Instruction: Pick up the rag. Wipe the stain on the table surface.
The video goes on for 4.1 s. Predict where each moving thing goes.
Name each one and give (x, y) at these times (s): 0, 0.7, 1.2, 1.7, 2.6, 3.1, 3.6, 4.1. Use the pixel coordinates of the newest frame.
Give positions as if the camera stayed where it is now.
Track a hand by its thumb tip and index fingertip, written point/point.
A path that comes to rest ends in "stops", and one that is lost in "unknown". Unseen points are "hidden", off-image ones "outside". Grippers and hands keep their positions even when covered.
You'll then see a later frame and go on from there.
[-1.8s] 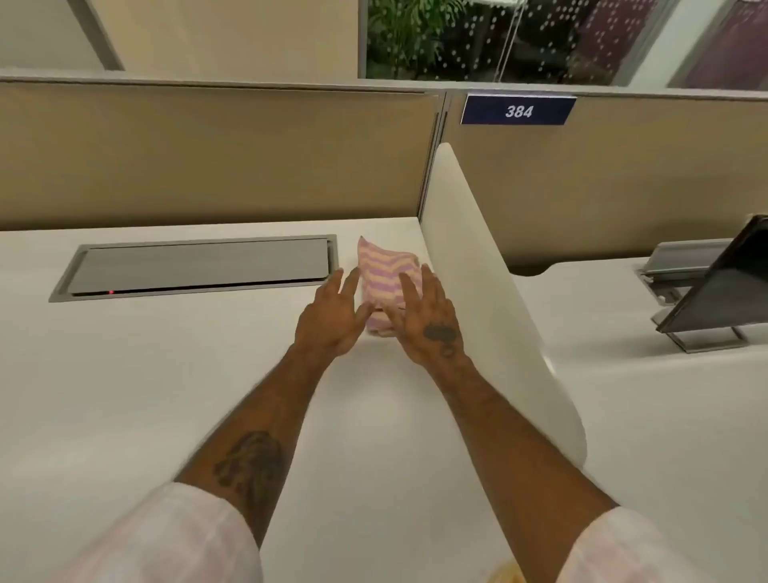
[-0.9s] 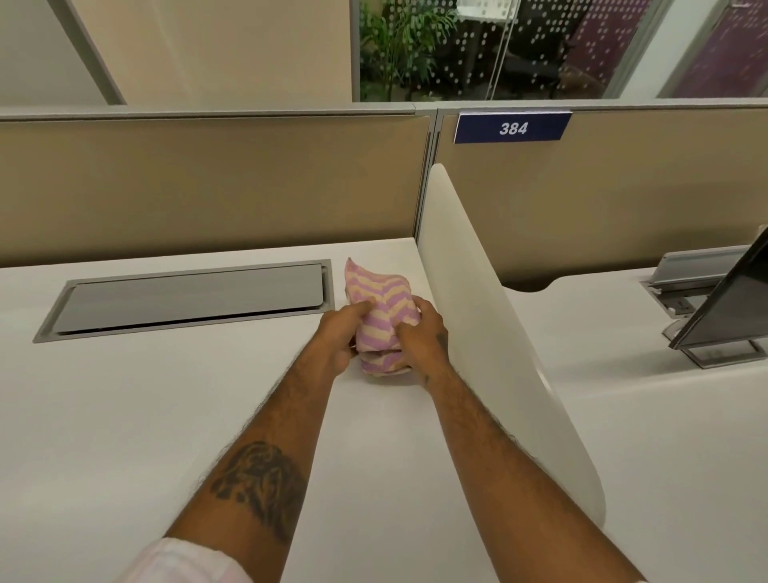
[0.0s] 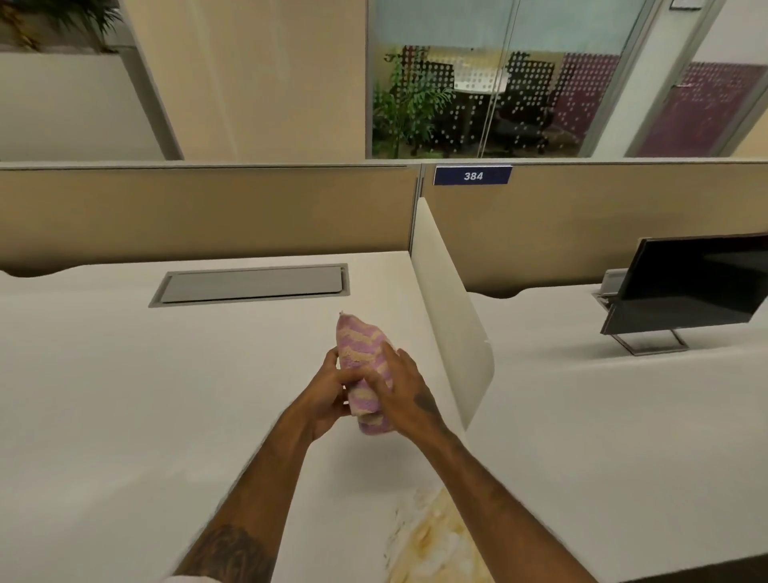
pink zigzag-striped rag: (365, 370) (466, 470) (468, 478) (458, 473) (442, 507) (431, 535) (429, 557) outside
left hand: (367, 372)/(358, 351) (433, 403)/(468, 430) (338, 508)/(307, 473) (319, 541)/(293, 500) stops
right hand: (364, 366)/(386, 340) (455, 447)/(449, 419) (453, 474)/(464, 436) (436, 480)/(450, 441) (443, 527)/(432, 481) (432, 556)/(415, 508) (427, 574)/(408, 527) outside/(384, 567)

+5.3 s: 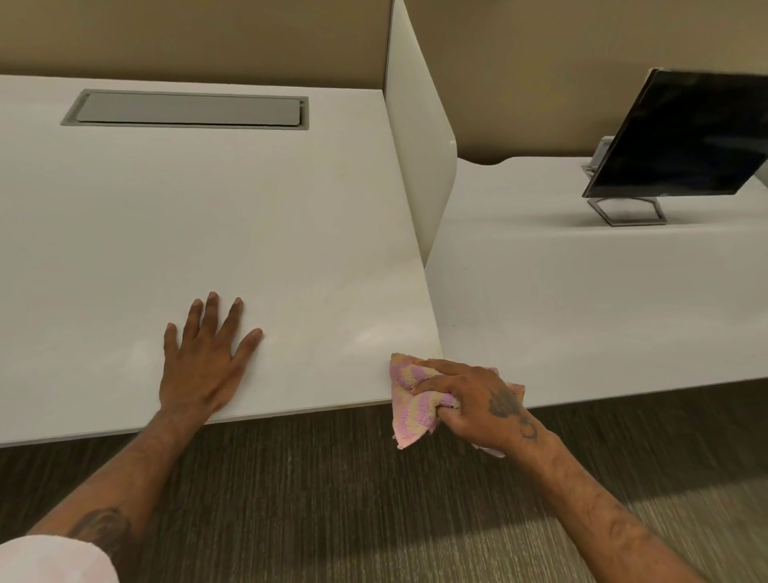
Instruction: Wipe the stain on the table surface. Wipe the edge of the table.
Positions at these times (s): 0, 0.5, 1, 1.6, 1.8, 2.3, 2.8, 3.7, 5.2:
pink zigzag-striped rag: (438, 402) (453, 313) (454, 368) (498, 423) (463, 402) (521, 440) (519, 368) (445, 322) (469, 423)
left hand: (253, 335)/(232, 301) (253, 334)/(233, 300) (252, 335)/(231, 301) (253, 335)/(232, 301) (254, 336)/(234, 302) (297, 324)/(270, 293) (423, 314)/(408, 281) stops
right hand: (439, 407)/(412, 391) (444, 292)/(421, 286) (451, 370)/(459, 345) (468, 382)/(455, 385) (449, 389)/(447, 369) (475, 408)/(473, 392) (504, 326)/(487, 316) (442, 299)/(434, 269) (453, 405)/(449, 362)

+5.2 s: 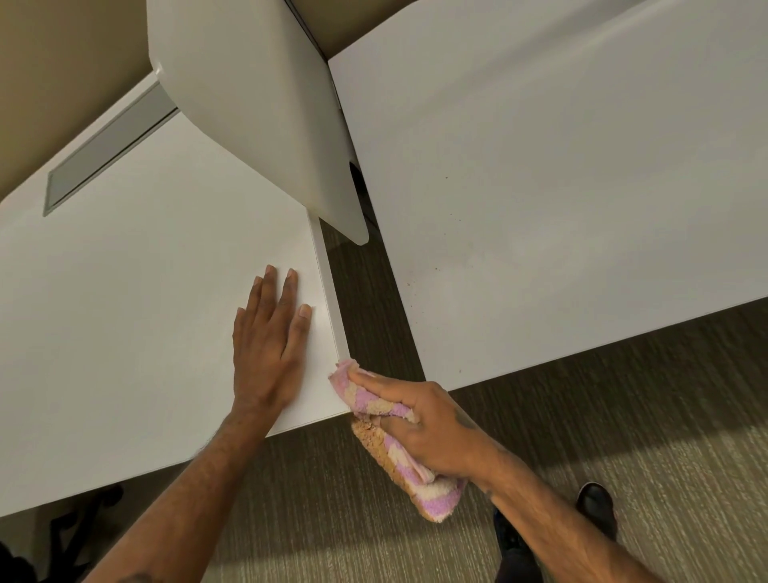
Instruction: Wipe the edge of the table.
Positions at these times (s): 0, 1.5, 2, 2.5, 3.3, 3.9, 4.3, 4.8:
pink zigzag-striped rag: (395, 440) (458, 427) (434, 474) (401, 512) (347, 485) (318, 448) (281, 470) (246, 485)
left hand: (301, 311)/(286, 270) (304, 310)/(289, 271) (304, 313)/(290, 274) (284, 382)/(304, 327) (283, 386)/(307, 327) (288, 375)/(309, 324) (287, 377)/(308, 326) (287, 382)/(309, 327)
right hand: (376, 416)/(354, 364) (421, 384)/(404, 341) (418, 430)/(418, 384) (396, 464)/(404, 415) (360, 457)/(385, 422) (327, 435)/(365, 416) (297, 450)/(324, 432) (261, 463)/(287, 440)

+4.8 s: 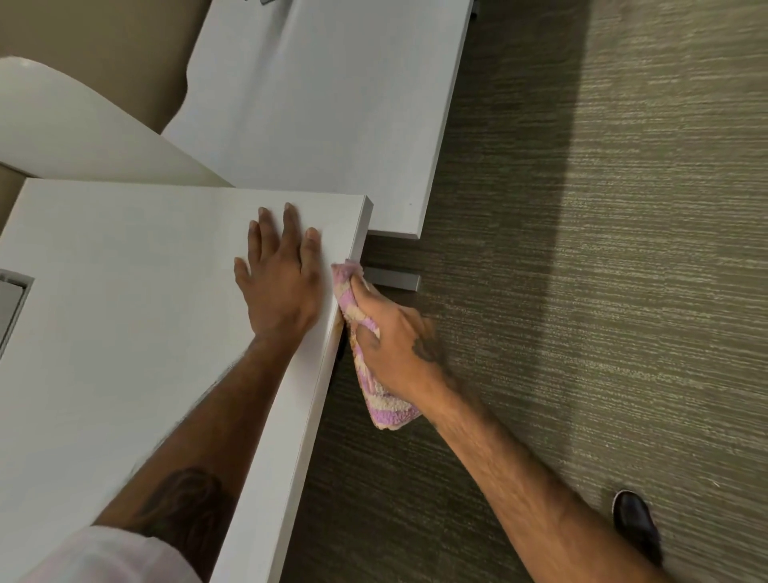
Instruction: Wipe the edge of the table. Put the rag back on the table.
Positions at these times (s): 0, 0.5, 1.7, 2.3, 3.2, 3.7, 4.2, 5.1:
pink zigzag-striped rag: (372, 351) (366, 408) (411, 442) (406, 428) (291, 279) (276, 276) (180, 288) outside
left hand: (311, 232)/(287, 204) (312, 234)/(286, 204) (312, 231)/(292, 202) (304, 238)/(291, 215) (242, 268)/(285, 271) (187, 288)/(231, 283) (113, 283)/(115, 294) outside
right hand: (361, 319)/(355, 261) (353, 378)/(340, 318) (379, 421)/(341, 370) (381, 423)/(352, 346) (281, 337)/(183, 181) (189, 245)/(246, 264) (145, 257)/(157, 243) outside

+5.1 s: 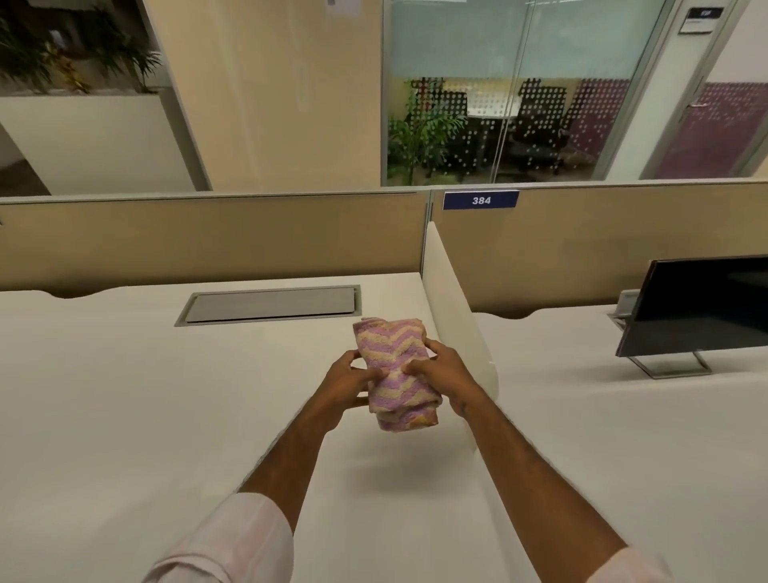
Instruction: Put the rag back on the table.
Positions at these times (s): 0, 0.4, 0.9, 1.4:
pink zigzag-striped rag: (397, 373) (397, 317) (395, 305) (397, 315)
left hand: (387, 370)/(372, 354) (390, 314)/(379, 306) (387, 298)/(380, 297) (389, 311)/(374, 311)
right hand: (403, 364)/(416, 340) (403, 307)/(411, 293) (400, 294)/(409, 290) (403, 302)/(415, 300)

